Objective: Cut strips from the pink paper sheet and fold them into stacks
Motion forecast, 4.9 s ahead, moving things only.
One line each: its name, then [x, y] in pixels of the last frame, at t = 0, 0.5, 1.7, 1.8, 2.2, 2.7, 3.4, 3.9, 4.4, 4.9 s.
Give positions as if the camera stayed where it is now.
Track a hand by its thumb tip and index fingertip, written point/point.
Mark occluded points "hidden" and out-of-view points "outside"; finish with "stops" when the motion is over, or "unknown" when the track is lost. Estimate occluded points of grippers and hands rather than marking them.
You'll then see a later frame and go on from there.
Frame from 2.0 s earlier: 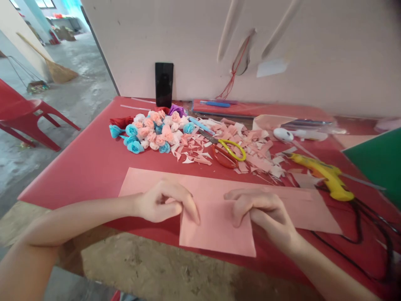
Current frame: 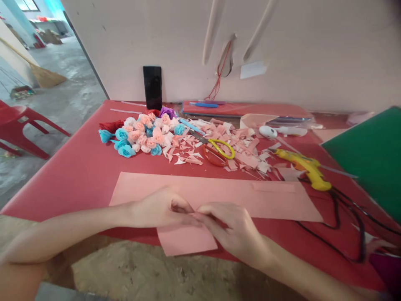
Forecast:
folded pink paper stack: [187, 234] [194, 216] [193, 218] [195, 220] [208, 185] [196, 152] [196, 150] [187, 160] [189, 186] [187, 167]
left hand: [202, 224]/[195, 229] [197, 204]/[184, 212] [199, 205]/[183, 209] [198, 205]/[180, 211] [192, 198]/[181, 212] [192, 197]/[180, 212] [195, 191]/[188, 196] [181, 169]/[174, 182] [183, 186]/[161, 196] [192, 177]/[187, 195]
right hand: [198, 212]/[197, 223] [223, 185]/[218, 192] [195, 197]/[194, 203] [197, 198]/[196, 205] [213, 167]/[212, 170] [208, 147]/[209, 144] [202, 139]/[202, 138] [196, 176]/[198, 172] [212, 180]/[212, 192] [240, 150]/[216, 161]

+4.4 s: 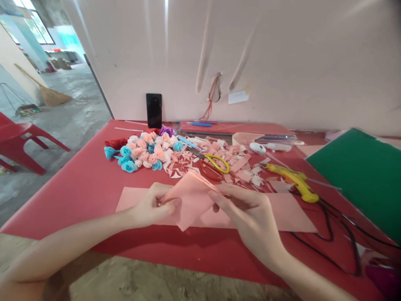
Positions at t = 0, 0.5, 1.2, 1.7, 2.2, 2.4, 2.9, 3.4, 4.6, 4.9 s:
folded pink paper stack: [190, 198] [187, 181] [180, 176] [180, 179] [185, 138] [178, 131] [187, 140] [191, 146] [183, 142] [183, 147]
scissors with yellow and red handles: [206, 161] [206, 161] [205, 159] [222, 157] [234, 171] [242, 181] [239, 191] [239, 191] [246, 185] [244, 182]
left hand: [184, 199]/[164, 209] [192, 190]/[188, 207] [184, 184]/[180, 198] [184, 185]/[178, 200] [188, 148]/[187, 175] [181, 140]/[184, 168] [191, 151]/[192, 173] [193, 156]/[192, 180] [185, 152]/[184, 176] [183, 156]/[183, 178]
right hand: [209, 192]/[210, 203] [231, 166]/[213, 176] [204, 162]/[206, 156] [215, 153]/[213, 154] unknown

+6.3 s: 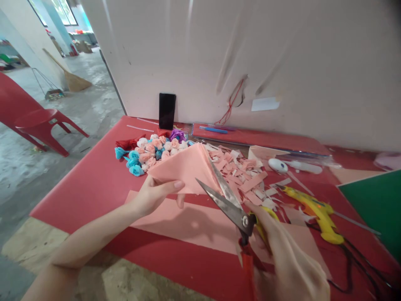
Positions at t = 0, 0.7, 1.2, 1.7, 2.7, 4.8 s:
folded pink paper stack: [185, 171] [184, 169] [182, 165] [183, 167] [187, 164] [194, 177]
scissors with yellow and red handles: [247, 227] [247, 228] [249, 224] [247, 226] [256, 186] [227, 173]
left hand: [183, 184]/[182, 202] [183, 181]/[183, 197] [184, 178]/[182, 191] [182, 180]/[183, 192] [186, 176]/[185, 188] unknown
right hand: [253, 231]/[244, 203] [263, 231]/[241, 207] [259, 228]/[245, 200] [256, 231]/[242, 200] [256, 190]/[252, 175] [229, 234]/[219, 228]

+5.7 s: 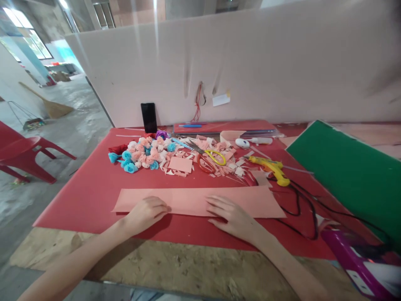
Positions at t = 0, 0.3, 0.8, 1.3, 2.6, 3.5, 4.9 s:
scissors with yellow and red handles: [206, 155] [206, 155] [206, 155] [206, 155] hidden [235, 208] [230, 210]
long pink paper strip: [197, 201] [194, 203] [179, 210] [158, 199] [142, 195] stops
left hand: [167, 211]/[170, 213] [162, 207]/[164, 210] [153, 188]/[154, 192] [164, 187]/[166, 187] [178, 190]/[184, 192] [195, 186]/[196, 191] [196, 185]/[197, 189]
right hand: [211, 216]/[205, 212] [222, 214]/[210, 209] [206, 199]/[207, 205] [200, 164]/[194, 165] unknown

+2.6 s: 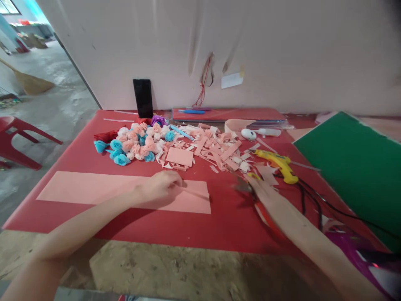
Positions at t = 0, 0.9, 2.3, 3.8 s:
scissors with yellow and red handles: hidden [239, 207] [233, 209] [242, 214]
left hand: [177, 187]/[183, 189] [196, 182]/[196, 187] [197, 182]/[197, 186] [198, 181]/[199, 185]

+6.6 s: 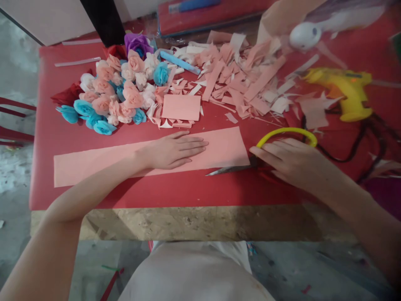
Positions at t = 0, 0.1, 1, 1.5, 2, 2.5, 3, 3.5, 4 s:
scissors with yellow and red handles: [256, 162] [257, 164] [247, 164] [249, 164] [248, 160] [243, 160] [245, 164] [244, 162] [241, 164]
long pink paper strip: [150, 158] [150, 158] [150, 158] [150, 158] [152, 158] [156, 157] [156, 153] [158, 156] [162, 156]
left hand: [191, 160]/[208, 151] [191, 159]/[207, 151] [190, 159]/[206, 150] [189, 159]/[206, 150] [191, 156]/[206, 148] [188, 151]/[207, 147] [183, 151]/[204, 155] [186, 152]/[207, 154] [193, 152]/[211, 153]
right hand: [265, 157]/[251, 150] [267, 156]/[253, 151] [253, 160]/[240, 152] [257, 162]/[242, 155] [253, 160]/[241, 149] [249, 158]/[239, 154] [249, 158]/[242, 158] [247, 163]/[237, 155] [244, 161]/[233, 158]

